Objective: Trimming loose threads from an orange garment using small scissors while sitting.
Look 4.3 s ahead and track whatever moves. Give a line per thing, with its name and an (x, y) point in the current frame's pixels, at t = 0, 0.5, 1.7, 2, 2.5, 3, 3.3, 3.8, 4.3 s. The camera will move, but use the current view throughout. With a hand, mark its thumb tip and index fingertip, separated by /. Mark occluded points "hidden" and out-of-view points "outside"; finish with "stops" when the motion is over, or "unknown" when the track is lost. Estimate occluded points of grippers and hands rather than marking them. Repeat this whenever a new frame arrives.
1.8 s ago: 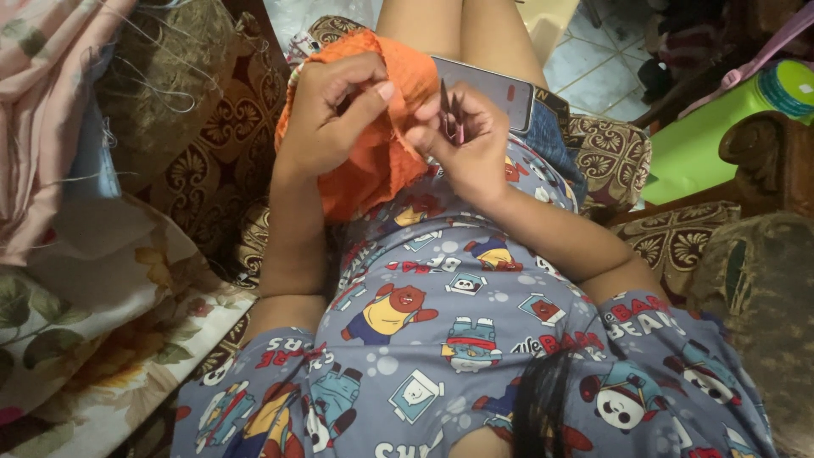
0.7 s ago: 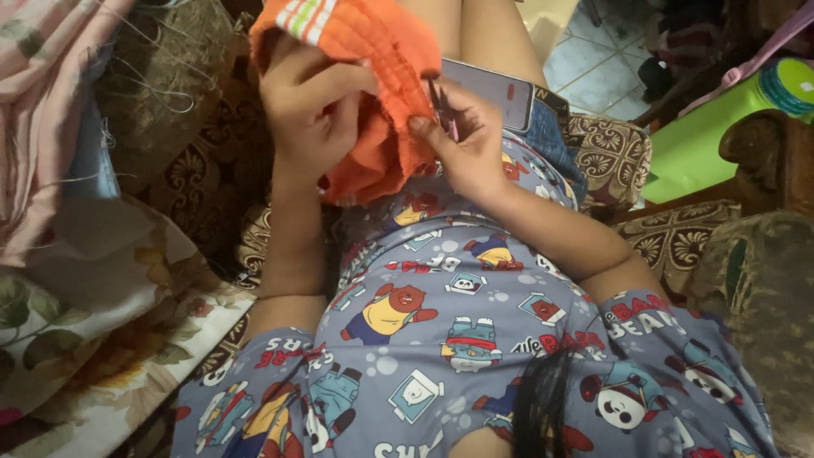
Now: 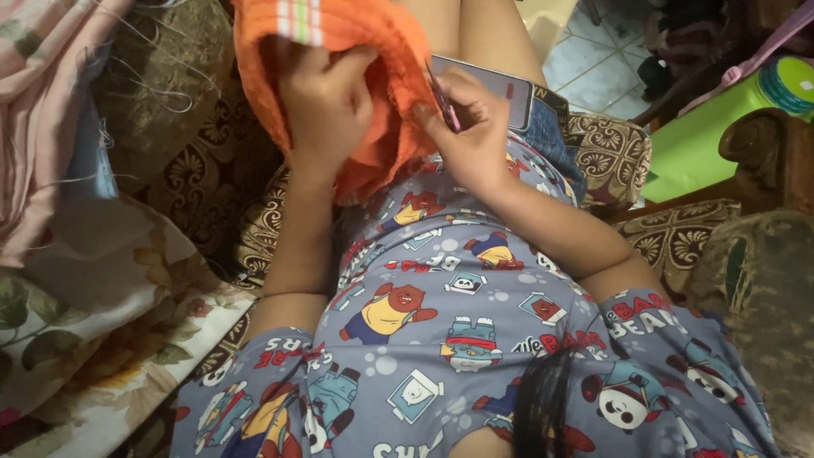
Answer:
orange garment: (375, 89) (367, 103) (360, 113) (357, 113) stops
small pink-handled scissors: (443, 102) (438, 115) (449, 108) (448, 109) (462, 109) (439, 115) (426, 125) (408, 108) (415, 112)
left hand: (343, 79)/(374, 46) (379, 71)/(385, 78) (407, 104)/(389, 102) (400, 106)/(383, 107) (396, 77)/(374, 90) (397, 79)/(379, 88) (395, 77)/(374, 91) (392, 67)/(377, 82) (385, 71)/(374, 83)
right hand: (417, 102)/(412, 99) (420, 110)/(410, 84) (402, 114)/(418, 82) (408, 109)/(413, 94) (402, 138)/(408, 106) (393, 152)/(389, 126) (383, 174)/(383, 141) (422, 104)/(393, 118) (425, 104)/(395, 89)

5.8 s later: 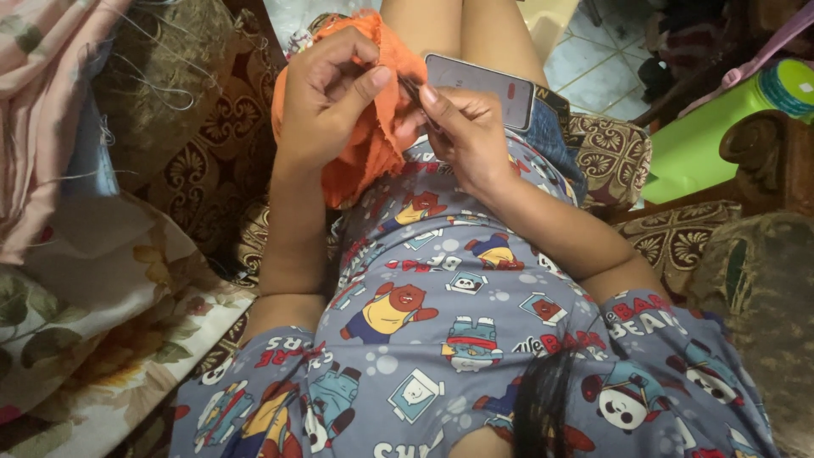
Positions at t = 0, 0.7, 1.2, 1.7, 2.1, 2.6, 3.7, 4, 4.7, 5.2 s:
small pink-handled scissors: (417, 97) (417, 96) (415, 92) (415, 88) (417, 79) (459, 85) (447, 105) (459, 93) (464, 92) (427, 107)
left hand: (389, 66)/(375, 79) (390, 69)/(376, 78) (396, 74)/(382, 89) (395, 77)/(377, 92) (393, 67)/(379, 82) (418, 109)/(402, 119) (408, 99)/(364, 116) (418, 88)/(388, 99) (416, 103)/(388, 114) (399, 84)/(368, 97)
right hand: (427, 90)/(405, 120) (426, 92)/(409, 125) (424, 93)/(406, 109) (424, 89)/(409, 110) (426, 89)/(411, 94) (416, 100)/(418, 83) (420, 99)/(413, 78) (432, 91)/(426, 69) (434, 87)/(427, 73) (449, 98)/(416, 145)

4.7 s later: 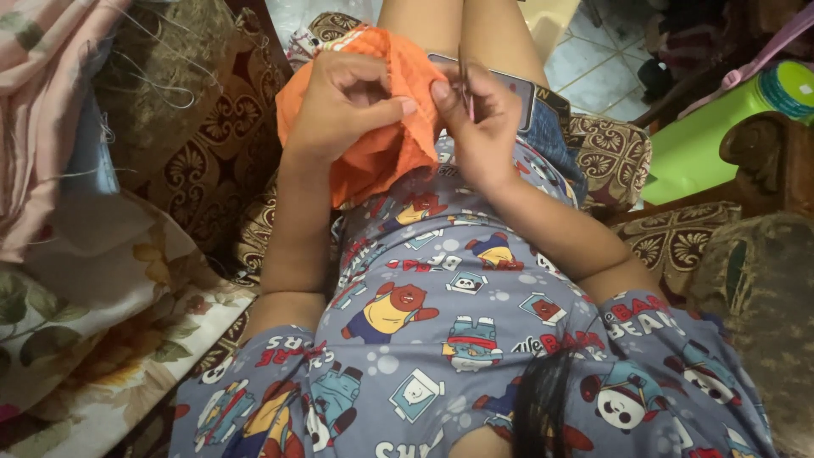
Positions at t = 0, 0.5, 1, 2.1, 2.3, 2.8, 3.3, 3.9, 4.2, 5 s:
small pink-handled scissors: (466, 92) (429, 105) (418, 111) (420, 102) (422, 102) (420, 102) (422, 104) (419, 102) (436, 108) (457, 102)
left hand: (417, 102)/(389, 113) (400, 83)/(369, 96) (386, 76)/(364, 92) (400, 91)/(381, 101) (403, 91)/(381, 101) (397, 93)/(379, 101) (394, 89)/(376, 99) (398, 96)/(378, 103) (387, 92)/(362, 102) (414, 94)/(354, 108)
right hand: (436, 85)/(429, 72) (451, 97)/(417, 144) (430, 99)/(413, 138) (429, 102)/(422, 139) (430, 101)/(428, 138) (428, 103)/(424, 142) (432, 101)/(422, 140) (428, 99)/(427, 141) (448, 102)/(432, 136) (416, 106)/(419, 98)

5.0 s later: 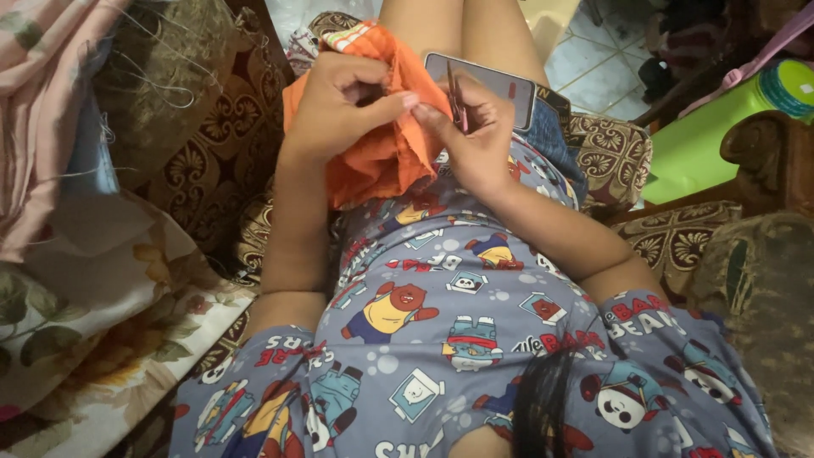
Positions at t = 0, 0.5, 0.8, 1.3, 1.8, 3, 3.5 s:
small pink-handled scissors: (457, 102) (468, 87) (473, 122) (456, 112) (447, 97) (449, 108) (432, 99)
left hand: (414, 94)/(354, 107) (407, 101)/(347, 112) (413, 94)/(377, 111) (415, 89)/(396, 90) (402, 76)/(376, 73) (411, 73)/(389, 99) (387, 75)/(366, 87)
right hand: (416, 106)/(419, 98) (420, 89)/(435, 84) (416, 123)/(427, 116) (424, 123)/(419, 123) (435, 116)/(420, 108) (415, 109)/(417, 94) (442, 94)/(410, 99)

